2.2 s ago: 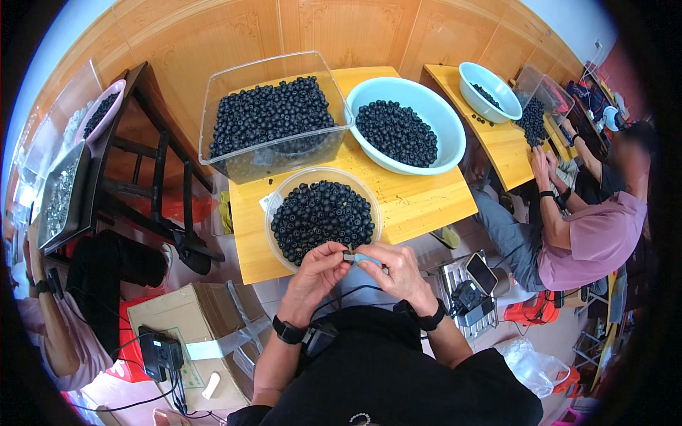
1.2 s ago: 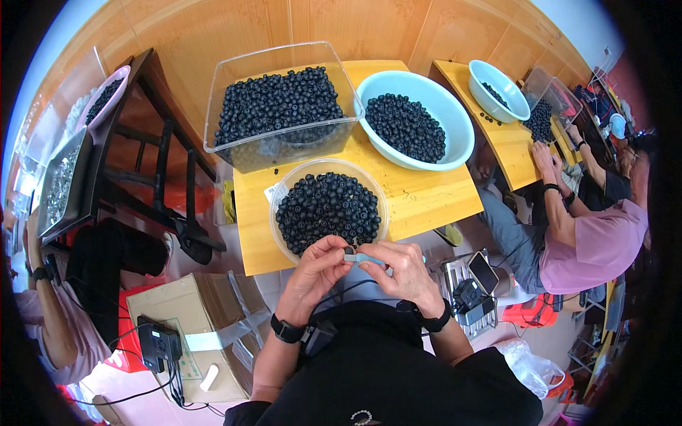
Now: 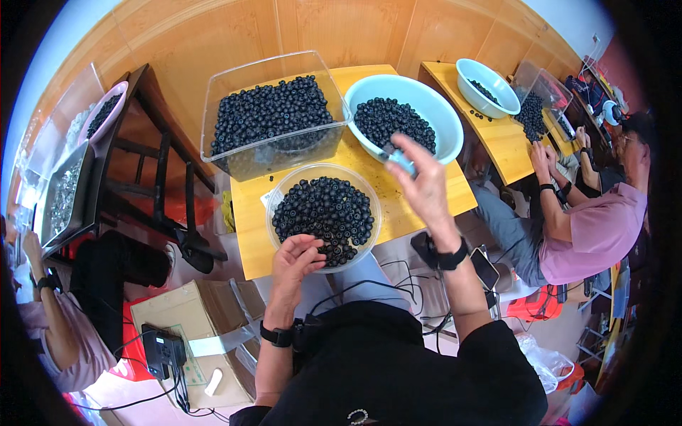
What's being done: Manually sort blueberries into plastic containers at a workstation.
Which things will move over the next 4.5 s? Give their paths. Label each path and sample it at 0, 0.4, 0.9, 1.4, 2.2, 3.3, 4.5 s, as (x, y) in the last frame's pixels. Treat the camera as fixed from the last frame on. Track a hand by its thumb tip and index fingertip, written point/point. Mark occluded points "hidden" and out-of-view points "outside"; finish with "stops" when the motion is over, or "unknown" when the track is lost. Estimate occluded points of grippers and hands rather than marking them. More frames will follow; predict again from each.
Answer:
small knife with light blue handle: (399, 160) (393, 223) (381, 229) (360, 248) (356, 252) (358, 254) (350, 260)
dark blueberry: hidden (349, 252) (345, 242) (340, 243) (339, 249) (342, 272) (333, 258)
left hand: (314, 249)/(313, 239) (344, 258)/(346, 247) (345, 246)/(339, 241) (331, 247)/(336, 234) (331, 255)/(333, 249) (336, 272)/(332, 263) (325, 259)/(326, 255)
right hand: (391, 165)/(397, 141) (383, 224)/(388, 210) (372, 233)/(383, 210) (356, 252)/(356, 239) (357, 253)/(355, 241) (346, 269)/(342, 270) (347, 267)/(349, 256)

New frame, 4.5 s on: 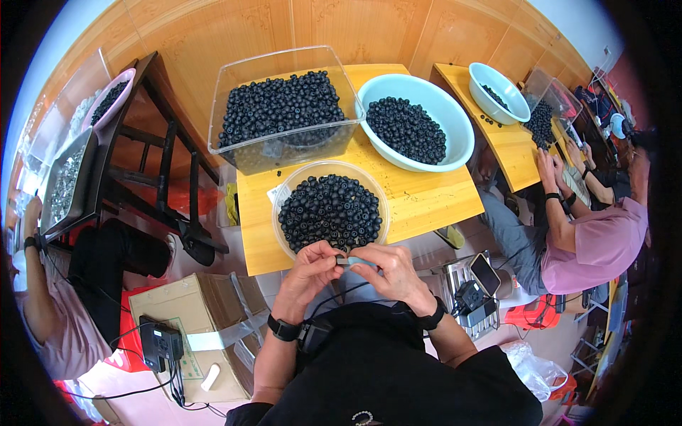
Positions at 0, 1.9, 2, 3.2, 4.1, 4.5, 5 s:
small knife with light blue handle: (357, 261) (641, 235) hidden (510, 362) (533, 317) (526, 265) (499, 305)
left hand: (331, 259)/(332, 254) (184, 422)/(206, 401) (188, 425)/(210, 406) outside outside outside/(223, 389) outside

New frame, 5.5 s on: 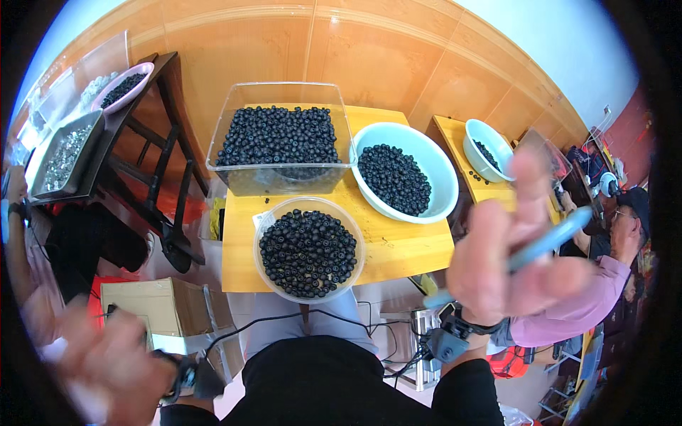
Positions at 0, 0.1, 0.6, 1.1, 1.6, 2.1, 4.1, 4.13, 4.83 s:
small knife with light blue handle: (533, 250) (472, 239) (361, 269) (370, 270) (338, 276) (335, 276) (335, 286) (335, 286) (344, 292)
dark blueberry: hidden hidden hidden hidden (322, 265) (324, 266) (321, 278) (321, 278) (327, 297)
left hand: (108, 307)/(116, 252) (220, 269)/(226, 241) (321, 245)/(317, 235) (309, 256)/(307, 251) (313, 261)/(322, 257) (314, 262)/(324, 260) (312, 278)/(316, 271) (312, 278)/(316, 271) (319, 295)/(320, 284)
right hand: (571, 258)/(470, 157) (448, 248)/(406, 218) (354, 268)/(360, 253) (361, 267)/(367, 253) (340, 280)/(339, 269) (337, 283)/(336, 268) (336, 292)/(333, 276) (336, 292)/(334, 276) (328, 300)/(327, 290)

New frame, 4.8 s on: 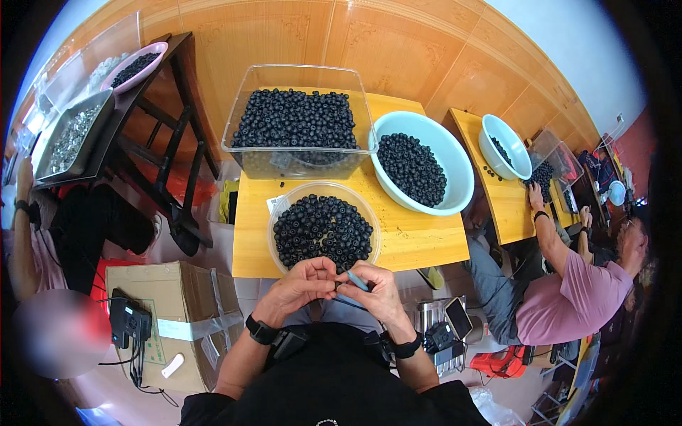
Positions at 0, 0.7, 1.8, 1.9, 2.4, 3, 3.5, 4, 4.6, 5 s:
small knife with light blue handle: (356, 280) (445, 198) (376, 257) (365, 257) (348, 274) (346, 271) (353, 262) (352, 275) (409, 213) (392, 236)
dark blueberry: hidden hidden (330, 256) (331, 255) (334, 262) (332, 262) (330, 267) (331, 285) hidden hidden
left hand: (330, 283)/(332, 271) (307, 255)/(306, 248) (322, 253)/(325, 247) (322, 255)/(327, 247) (325, 262)/(332, 254) (323, 262)/(328, 257) (321, 265)/(327, 259) (327, 283)/(325, 275) (306, 256)/(304, 249) (312, 255)/(312, 246)
right hand: (339, 289)/(339, 278) (416, 201)/(421, 190) (368, 261)/(365, 257) (365, 265)/(361, 259) (348, 278)/(348, 267) (346, 274)/(346, 264) (352, 267)/(351, 258) (334, 288)/(335, 281) (396, 219)/(403, 205) (383, 235)/(388, 225)

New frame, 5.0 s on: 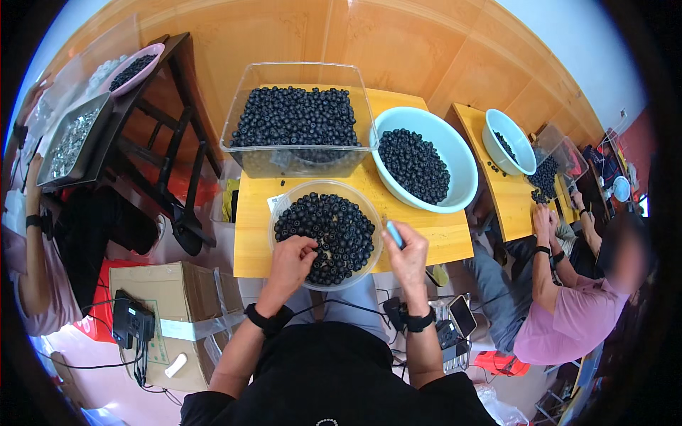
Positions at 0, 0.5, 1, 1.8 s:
small knife with light blue handle: (394, 234) (377, 255) (348, 272) (347, 274)
left hand: (314, 254)/(314, 245) (320, 258)/(324, 250) (322, 258)/(327, 250) (322, 264)/(325, 258)
right hand: (385, 233)/(390, 224) (369, 256)/(372, 249) (345, 277)/(345, 265) (343, 279)/(345, 267)

